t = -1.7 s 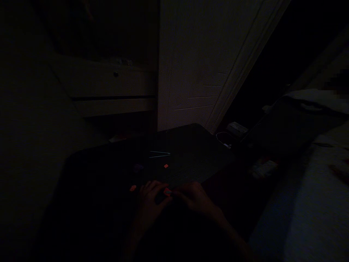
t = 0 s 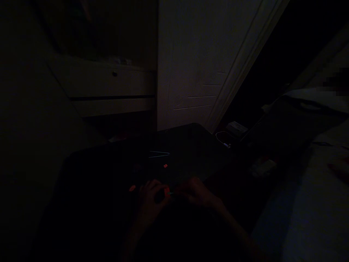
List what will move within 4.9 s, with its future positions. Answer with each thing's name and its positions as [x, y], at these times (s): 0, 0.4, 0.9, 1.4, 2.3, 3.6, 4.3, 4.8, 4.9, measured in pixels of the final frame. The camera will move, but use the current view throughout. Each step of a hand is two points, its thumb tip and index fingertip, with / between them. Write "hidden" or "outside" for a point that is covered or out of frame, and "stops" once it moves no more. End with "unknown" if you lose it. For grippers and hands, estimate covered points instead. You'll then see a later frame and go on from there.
right hand: [177, 192]/[174, 199] [176, 188]/[174, 194] [176, 190]/[172, 196] [174, 188]/[170, 191] [175, 195]/[174, 199] [175, 188]/[172, 193] [174, 190]/[172, 195] stops

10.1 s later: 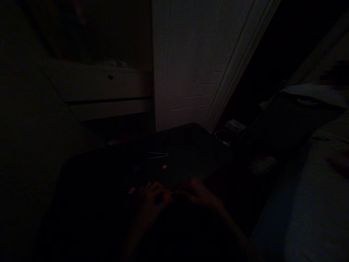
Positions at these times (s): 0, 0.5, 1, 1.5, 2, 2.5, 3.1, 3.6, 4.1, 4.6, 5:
left hand: [169, 197]/[170, 195] [169, 197]/[170, 194] [169, 198]/[169, 195] [168, 197]/[170, 193] [169, 197]/[171, 194] [169, 198]/[171, 194] [168, 194]/[169, 192] [168, 195]/[169, 193] [168, 195]/[169, 193] [164, 194]/[165, 190] [168, 195]/[168, 192]
right hand: [177, 193]/[176, 198] [177, 195]/[174, 199] [181, 197]/[178, 201] [178, 196]/[174, 198] [179, 195]/[176, 200] [177, 197]/[172, 199] [176, 188]/[174, 193] [177, 190]/[173, 190] [177, 191]/[175, 197] [176, 190]/[172, 191] [174, 195]/[169, 199]

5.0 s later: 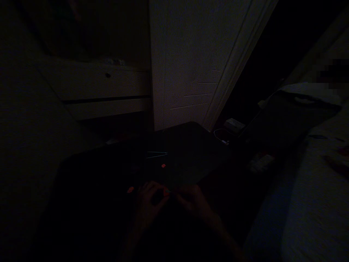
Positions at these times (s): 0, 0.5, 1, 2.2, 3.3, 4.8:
right hand: [172, 194]/[168, 198] [175, 193]/[176, 204] [174, 194]/[177, 205] [175, 189]/[171, 193] [173, 193]/[172, 197] [175, 191]/[177, 199]

